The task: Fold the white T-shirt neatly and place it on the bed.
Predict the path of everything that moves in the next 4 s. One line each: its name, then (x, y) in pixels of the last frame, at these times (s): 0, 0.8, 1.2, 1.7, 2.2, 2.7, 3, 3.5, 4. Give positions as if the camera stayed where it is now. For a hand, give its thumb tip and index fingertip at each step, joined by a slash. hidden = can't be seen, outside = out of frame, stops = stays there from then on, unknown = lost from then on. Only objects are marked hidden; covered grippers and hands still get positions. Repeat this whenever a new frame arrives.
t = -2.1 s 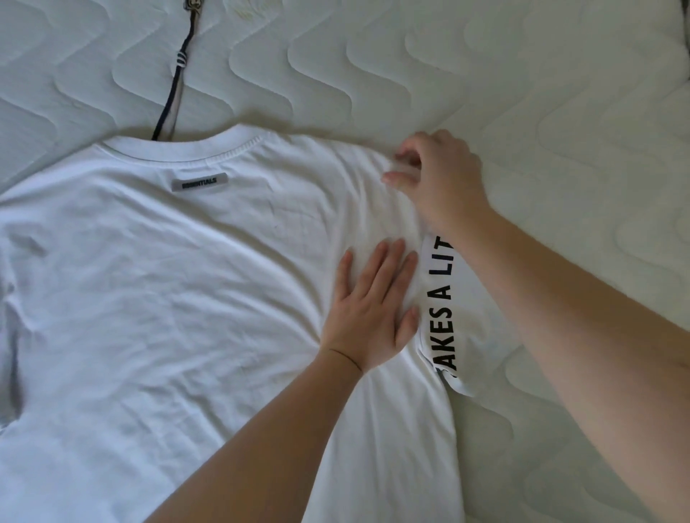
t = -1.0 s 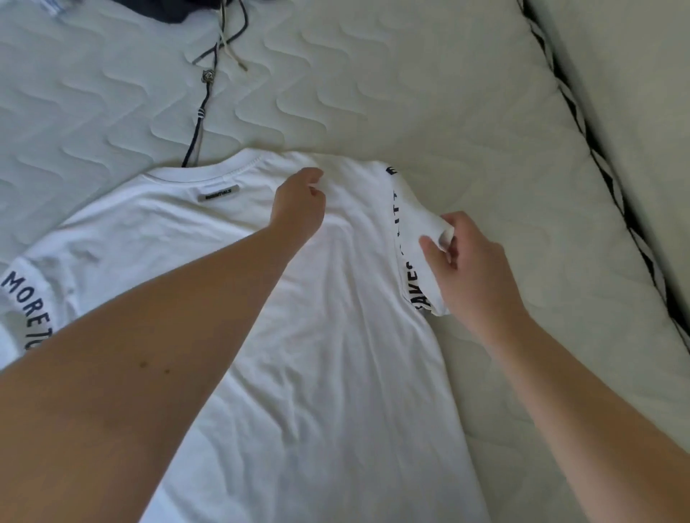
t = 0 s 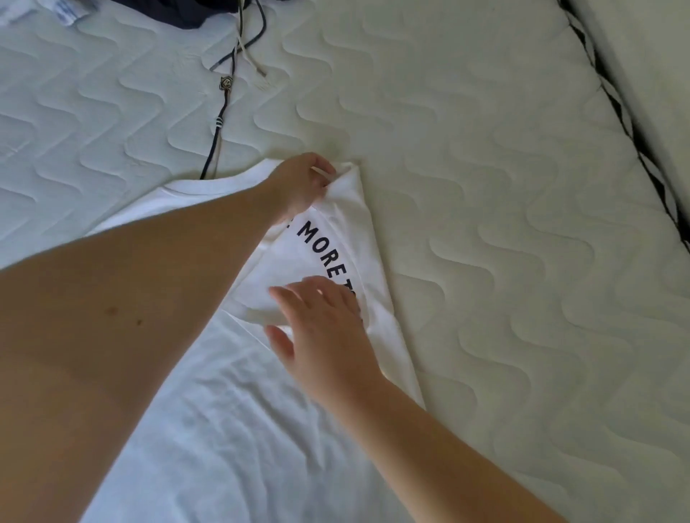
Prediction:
white T-shirt with black lettering: (259, 372) (244, 393) (247, 398) (243, 396) (246, 400) (223, 427) (220, 419) (221, 426) (222, 418)
left hand: (314, 185)/(329, 176) (278, 222)/(275, 213) (352, 333)/(352, 368) (384, 403)/(383, 408) (421, 486)/(401, 454) outside/(391, 515) outside (369, 490)/(358, 479) (345, 413)/(343, 426)
right hand: (274, 323)/(282, 291) (310, 354)/(307, 337) (397, 440)/(417, 397) (433, 509)/(445, 500) outside outside outside outside (424, 499)/(438, 501)

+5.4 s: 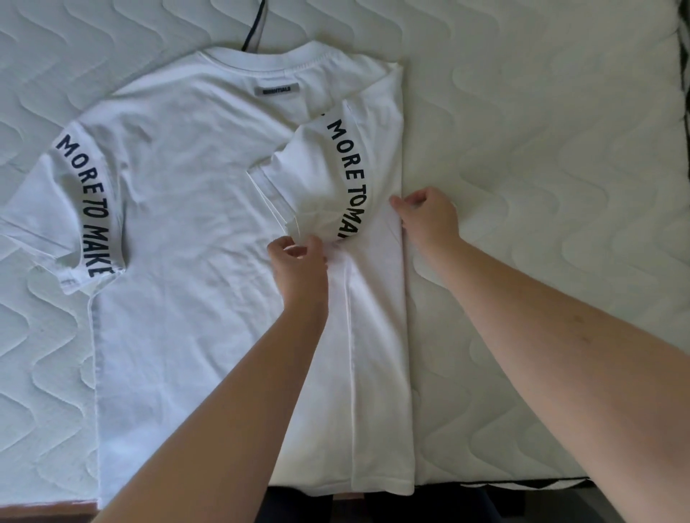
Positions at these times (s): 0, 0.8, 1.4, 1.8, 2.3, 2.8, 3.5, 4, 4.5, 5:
white T-shirt with black lettering: (237, 270) (256, 264) (256, 255) (258, 248) (257, 247) (249, 256) (249, 268) (244, 275) (236, 263) (239, 262)
left hand: (308, 237)/(298, 239) (309, 114)/(304, 123) (415, 90)/(384, 79) (400, 79)/(387, 81) (363, 117)/(328, 109) (297, 176)/(272, 158) (269, 177)/(260, 178) (305, 187)/(317, 171) (335, 223)/(340, 207) (315, 232)/(306, 229)
right hand: (393, 195)/(407, 202) (392, 134)/(405, 154) (395, 136)/(404, 157) (394, 140)/(403, 158) (392, 137)/(408, 157) (397, 130)/(403, 157) (328, 254)/(320, 250) (366, 200)/(349, 186) (332, 133)/(339, 120) (354, 198)/(362, 206)

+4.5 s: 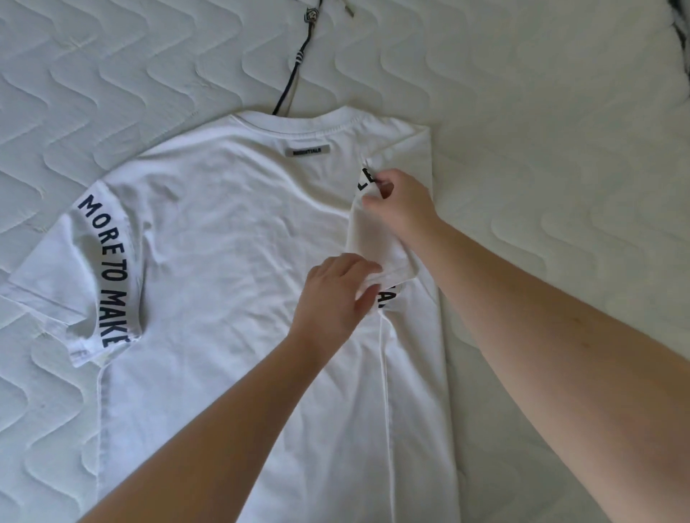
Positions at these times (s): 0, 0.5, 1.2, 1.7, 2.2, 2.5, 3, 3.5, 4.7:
left hand: (371, 286)/(375, 268) (346, 293)/(336, 289) (388, 214)/(378, 175) (385, 213)/(376, 175) (346, 295)/(337, 254) (371, 373)/(367, 332) (401, 343)/(384, 338) (384, 332)/(390, 339) (384, 332)/(387, 337)
right hand: (365, 193)/(370, 179) (388, 258)/(397, 267) (396, 257)/(402, 258) (379, 282)/(388, 259) (371, 314)/(385, 269) (395, 387)/(396, 348) (429, 410)/(444, 402) (440, 399)/(443, 400) (436, 407)/(449, 432)

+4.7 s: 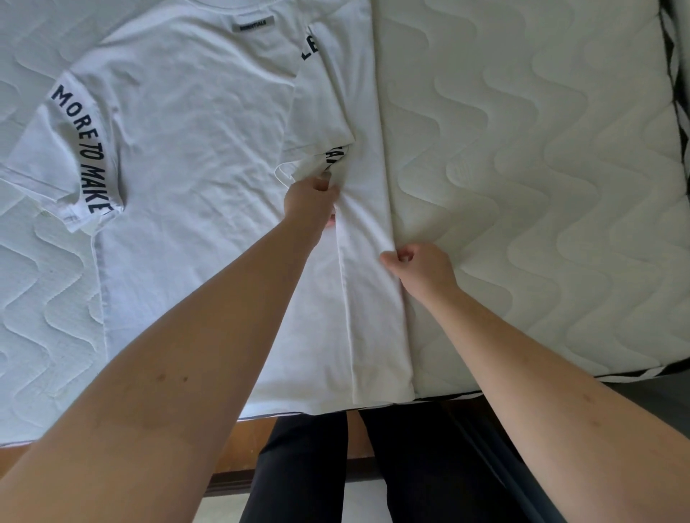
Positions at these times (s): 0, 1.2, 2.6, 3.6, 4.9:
white T-shirt with black lettering: (237, 199) (242, 208) (242, 205) (242, 205) (201, 200)
left hand: (336, 191)/(338, 192) (356, 344)/(353, 352) (231, 259)/(240, 248) (166, 228)/(155, 196) (37, 144)/(31, 144)
right hand: (386, 253)/(398, 272) (387, 361)/(406, 370) (298, 252)/(297, 234) (136, 109)/(135, 76) (134, 80)/(138, 43)

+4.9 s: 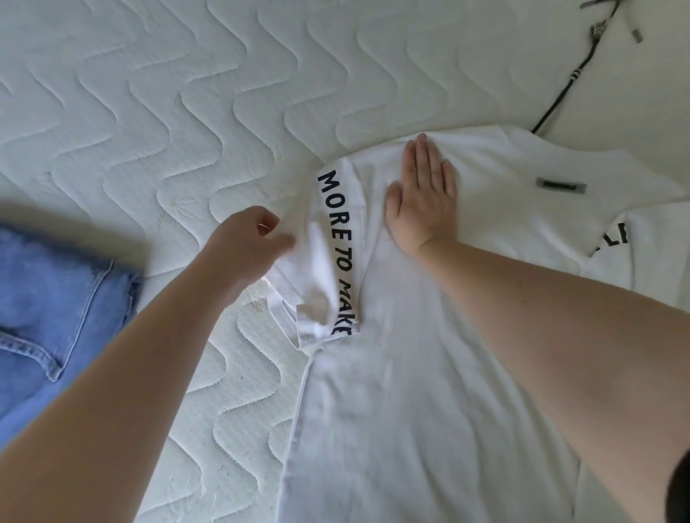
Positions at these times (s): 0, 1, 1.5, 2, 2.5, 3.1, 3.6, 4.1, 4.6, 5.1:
white T-shirt with black lettering: (458, 367) (525, 386) (519, 372) (523, 367) (519, 370) (518, 375) (514, 375) (513, 371) (511, 381) (517, 379)
left hand: (291, 237)/(282, 234) (390, 176)/(421, 138) (433, 156)/(438, 142) (433, 157)/(430, 152) (450, 157)/(433, 148) (479, 209)/(456, 239) (454, 252)/(438, 253) (455, 267)/(428, 251) (446, 276)/(427, 271) (436, 238)/(428, 227)
right hand: (397, 185)/(416, 147) (462, 293)/(512, 244) (565, 285)/(552, 329) (522, 277)/(529, 282) (549, 303)/(544, 317) (481, 336)/(468, 293) (507, 318)/(507, 324) (500, 323)/(503, 335) (496, 348)/(493, 386) (518, 322)/(528, 322)

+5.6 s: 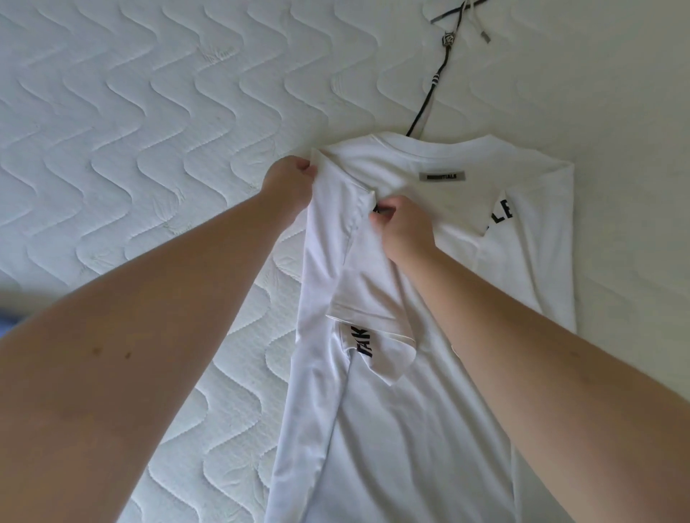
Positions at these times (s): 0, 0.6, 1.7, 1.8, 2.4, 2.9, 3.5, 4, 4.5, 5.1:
white T-shirt with black lettering: (431, 361) (434, 354) (441, 380) (437, 377) (443, 388) (442, 389) (440, 406) (439, 405) (442, 405) (440, 383)
left hand: (312, 163)/(316, 166) (329, 155)/(315, 152) (276, 403)/(284, 429) (274, 428)/(285, 447) (298, 472)/(303, 491) outside/(310, 511) outside outside (311, 500)/(300, 490) (314, 409)/(299, 414)
right hand: (374, 212)/(376, 211) (379, 207)/(390, 221) (326, 406)/(335, 385) (324, 410)/(336, 385) (362, 463)/(370, 474) outside outside outside (364, 448)/(381, 439) (398, 335)/(418, 318)

